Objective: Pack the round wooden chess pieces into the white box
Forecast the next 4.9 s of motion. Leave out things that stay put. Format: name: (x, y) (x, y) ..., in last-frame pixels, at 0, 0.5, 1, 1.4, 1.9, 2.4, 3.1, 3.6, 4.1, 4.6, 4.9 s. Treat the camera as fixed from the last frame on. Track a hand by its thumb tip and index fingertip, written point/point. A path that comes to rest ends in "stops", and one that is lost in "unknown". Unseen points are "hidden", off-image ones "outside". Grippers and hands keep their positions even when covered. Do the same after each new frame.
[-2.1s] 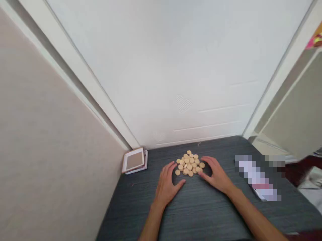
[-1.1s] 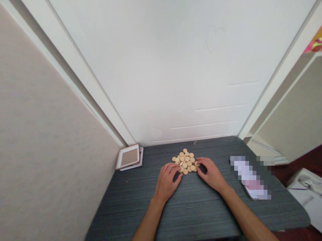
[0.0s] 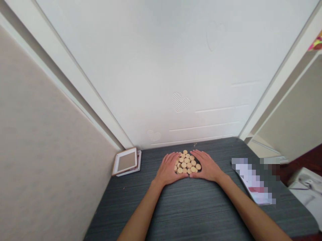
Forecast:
pile of round wooden chess pieces: (187, 163) (185, 163) (187, 163) (186, 163) (185, 163) (185, 163) (185, 164) (182, 164) (182, 162) (180, 160) (180, 160)
left hand: (187, 177)/(182, 155) (181, 172)/(178, 159) (178, 166)/(180, 163) (181, 166)/(180, 166) (168, 178)/(167, 177) (166, 183)/(167, 177) (170, 179)/(168, 172) (175, 174)/(172, 168) (178, 176)/(173, 169) (177, 169)/(171, 166) (169, 181)/(166, 169)
right hand: (192, 177)/(191, 152) (195, 172)/(195, 157) (196, 171)/(196, 156) (196, 172)/(196, 156) (195, 174)/(196, 157) (195, 179)/(195, 160) (192, 180)/(193, 157) (184, 178)/(185, 152) (184, 177)/(185, 152) (182, 173)/(183, 150) (182, 172)/(184, 151)

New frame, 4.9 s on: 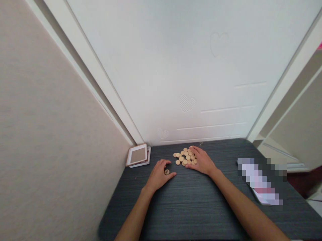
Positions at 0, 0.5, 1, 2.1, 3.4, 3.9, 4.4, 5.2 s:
round wooden chess piece: (167, 171) (168, 168) hidden (169, 165) (168, 165) (169, 165) (168, 166) (166, 164)
left hand: (175, 174)/(173, 164) (175, 169)/(173, 164) (178, 164)/(176, 162) (170, 169)/(168, 162) stops
right hand: (187, 167)/(190, 149) (187, 167)/(189, 148) (184, 165)/(186, 146) (198, 165)/(199, 153) (200, 162)/(198, 158) (202, 161)/(199, 157) (202, 162)/(199, 156) (178, 166)/(176, 163)

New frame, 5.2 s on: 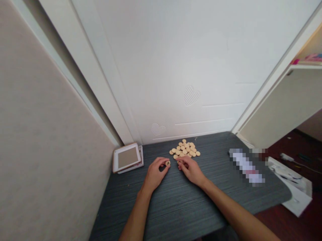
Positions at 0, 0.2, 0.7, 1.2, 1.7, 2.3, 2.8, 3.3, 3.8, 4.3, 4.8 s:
round wooden chess piece: (179, 163) (179, 164) (177, 163) (176, 168) (176, 169) (174, 166) stops
left hand: (169, 166)/(170, 161) (170, 166)/(169, 162) (167, 164)/(166, 159) (170, 168)/(170, 162) (168, 171)/(170, 163) (170, 170)/(170, 168) (170, 170)/(170, 166) (168, 170)/(169, 164) stops
right hand: (180, 164)/(176, 161) (177, 167)/(175, 164) (178, 163)/(174, 162) (178, 166)/(175, 166) stops

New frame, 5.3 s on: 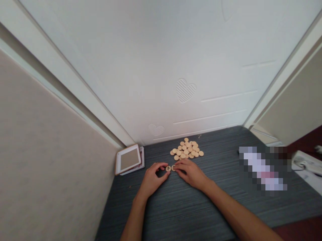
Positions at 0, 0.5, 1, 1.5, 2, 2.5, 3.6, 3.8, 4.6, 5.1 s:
round wooden chess piece: hidden (175, 151) (175, 151) (176, 151) (176, 150) (176, 150) (197, 173) (193, 170) (194, 167) (195, 168)
left hand: (168, 172)/(168, 165) (169, 173)/(168, 165) (165, 163)/(165, 158) (176, 154)/(178, 150) (175, 153)/(177, 150) (176, 153)/(177, 150) (198, 176)/(200, 172) (194, 171)/(194, 167) (194, 171)/(195, 165) (194, 171)/(192, 167)
right hand: (178, 172)/(172, 170) (187, 162)/(181, 158) (209, 150)/(204, 146) (211, 149)/(206, 147) (211, 148)/(206, 147) (211, 148)/(206, 147) (202, 165)/(197, 164) (200, 168)/(197, 167) (196, 172)/(194, 166) (198, 171)/(192, 167)

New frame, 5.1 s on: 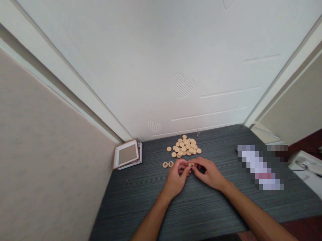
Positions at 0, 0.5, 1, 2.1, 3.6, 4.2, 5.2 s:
round wooden chess piece: (191, 165) (191, 164) (191, 164) (191, 164) (177, 163) stops
left hand: (190, 168)/(188, 164) (190, 166)/(187, 166) (177, 163)/(177, 161) (165, 169)/(167, 161) (165, 169)/(167, 162) (165, 166)/(167, 161) (164, 165)/(166, 161)
right hand: (194, 169)/(188, 164) (194, 170)/(188, 163) (192, 166)/(190, 166) (193, 168)/(189, 161) (178, 167)/(177, 161) (185, 160)/(179, 151) (183, 160)/(179, 156)

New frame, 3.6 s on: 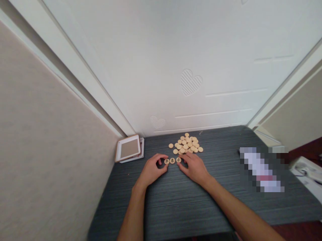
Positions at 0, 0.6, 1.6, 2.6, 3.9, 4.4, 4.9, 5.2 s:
round wooden chess piece: (182, 151) (181, 152) (183, 153) (188, 166) (189, 163) stops
left hand: (167, 165)/(169, 158) (167, 162)/(169, 157) (165, 161)/(168, 157) (188, 170)/(189, 166) (187, 169)/(187, 163) (180, 164)/(179, 161) (180, 165)/(180, 162) (177, 163)/(177, 161)
right hand: (179, 164)/(178, 158) (186, 157)/(181, 148) (185, 157)/(181, 153) (189, 168)/(186, 162) (189, 165)/(186, 161) (189, 163)/(188, 161) (190, 162)/(188, 162) (194, 167)/(188, 164)

